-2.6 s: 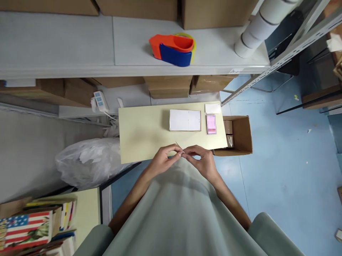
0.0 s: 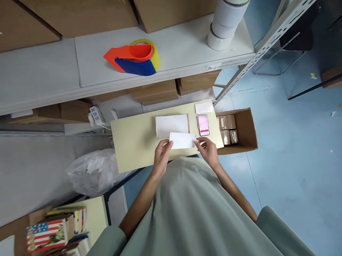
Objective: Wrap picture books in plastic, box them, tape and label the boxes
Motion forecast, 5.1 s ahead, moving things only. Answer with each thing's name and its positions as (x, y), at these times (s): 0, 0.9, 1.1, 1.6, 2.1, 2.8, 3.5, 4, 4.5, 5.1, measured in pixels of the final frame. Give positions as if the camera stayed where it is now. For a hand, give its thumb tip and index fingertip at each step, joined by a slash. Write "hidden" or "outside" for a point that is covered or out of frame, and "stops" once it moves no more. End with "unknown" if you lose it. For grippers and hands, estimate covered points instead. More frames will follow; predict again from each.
white adhesive label: (183, 141) (172, 126) (173, 128) (175, 128) (173, 125) (173, 126) (173, 126) (177, 139) (187, 166) hidden
small taped cardboard box with white top: (172, 125) (172, 125) (172, 125) (172, 125) (172, 125) (172, 125) (171, 126) (175, 140) (186, 166) (221, 181)
left hand: (172, 141)/(171, 142) (162, 127)/(162, 130) (163, 127)/(163, 129) (164, 128)/(165, 130) (178, 131)/(177, 121) (172, 135)/(166, 124) (172, 134)/(164, 125) (179, 150)/(166, 140) (185, 173)/(163, 171) (205, 179)/(202, 179)
right hand: (194, 141)/(195, 141) (182, 126)/(184, 130) (182, 125)/(183, 128) (184, 125)/(184, 128) (170, 135)/(169, 124) (177, 139)/(181, 123) (175, 136)/(177, 120) (184, 149)/(181, 139) (201, 166)/(203, 152) (237, 173)/(233, 168)

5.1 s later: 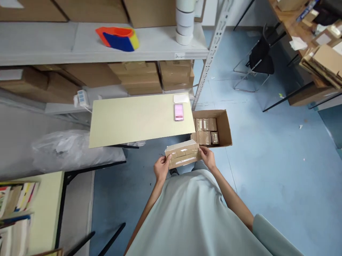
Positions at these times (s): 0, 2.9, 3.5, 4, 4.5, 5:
small taped cardboard box with white top: (183, 154) (199, 117) (195, 121) stops
left hand: (170, 155)/(168, 157) (202, 130)/(199, 127) (195, 121)/(194, 116) (199, 123)/(197, 117) (196, 126)/(194, 122) (204, 140)/(201, 137)
right hand: (199, 148)/(198, 148) (207, 133)/(207, 133) (195, 131)/(194, 131) (192, 133)/(192, 132) (194, 128)/(192, 127) (209, 136)/(208, 136)

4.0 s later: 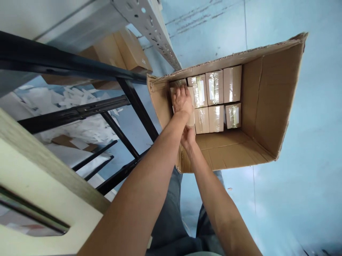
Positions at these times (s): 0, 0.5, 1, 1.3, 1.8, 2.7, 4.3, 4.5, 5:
small taped cardboard box with white top: (183, 105) (181, 95) (181, 99) (181, 99) hidden hidden hidden hidden hidden
left hand: (195, 102)/(189, 84) (189, 111)/(185, 97) (206, 175)/(199, 159) (209, 255)/(199, 218) unknown
right hand: (184, 125)/(183, 124) (186, 114)/(182, 114) (218, 164)/(216, 164) (247, 224)/(237, 217) unknown

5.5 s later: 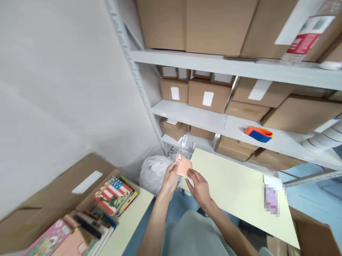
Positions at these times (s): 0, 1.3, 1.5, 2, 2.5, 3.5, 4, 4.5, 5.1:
small peach picture book: (183, 166) (226, 154) (224, 154) (227, 159) (226, 159) (226, 158) (222, 155) (221, 154) (221, 162)
right hand: (188, 178)/(185, 171) (237, 160)/(233, 159) (230, 160)/(226, 158) (236, 159)/(229, 159) (236, 158)/(228, 158) (240, 156)/(231, 157) (239, 154)/(233, 155) (238, 155)/(235, 156) (235, 159)/(232, 161)

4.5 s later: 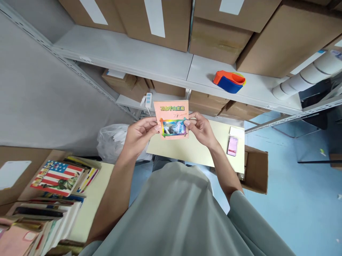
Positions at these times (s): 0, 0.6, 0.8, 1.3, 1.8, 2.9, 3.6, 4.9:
small peach picture book: (173, 119) (174, 129) (175, 129) (174, 123) (173, 123) (167, 122) stops
left hand: (163, 127)/(160, 121) (160, 127)/(161, 131) (161, 126)/(161, 129) (164, 125)/(161, 124) (164, 123)/(161, 122) (150, 131)/(154, 128) (125, 141)/(126, 138) (85, 122)/(81, 114)
right hand: (186, 122)/(187, 122) (186, 127)/(183, 129) (186, 127)/(184, 129) (187, 122)/(188, 117) (186, 121)/(185, 120) (164, 130)/(166, 131) (134, 146)/(137, 147) (77, 110)/(96, 121)

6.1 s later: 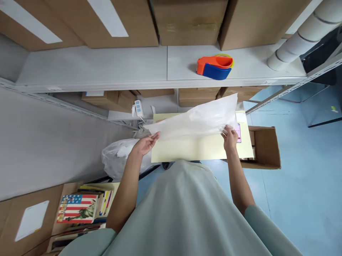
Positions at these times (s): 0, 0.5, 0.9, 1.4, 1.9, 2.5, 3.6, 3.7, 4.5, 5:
small peach picture book: (163, 127) (163, 127) (163, 127) (163, 127) (163, 127) (163, 127) (162, 127) (167, 127) (207, 131) (212, 136)
translucent plastic wrapping sheet: (195, 121) (200, 129) (196, 136) (195, 136) stops
left hand: (155, 138)/(154, 135) (163, 135)/(162, 138) unknown
right hand: (226, 124)/(226, 127) (229, 135)/(229, 137) (225, 142)/(227, 145) (197, 140)/(196, 133) (201, 141)/(204, 132) (193, 140)/(192, 132) (203, 144)/(209, 133) (202, 144)/(208, 134) (214, 136)/(212, 135) (218, 139)/(216, 141)

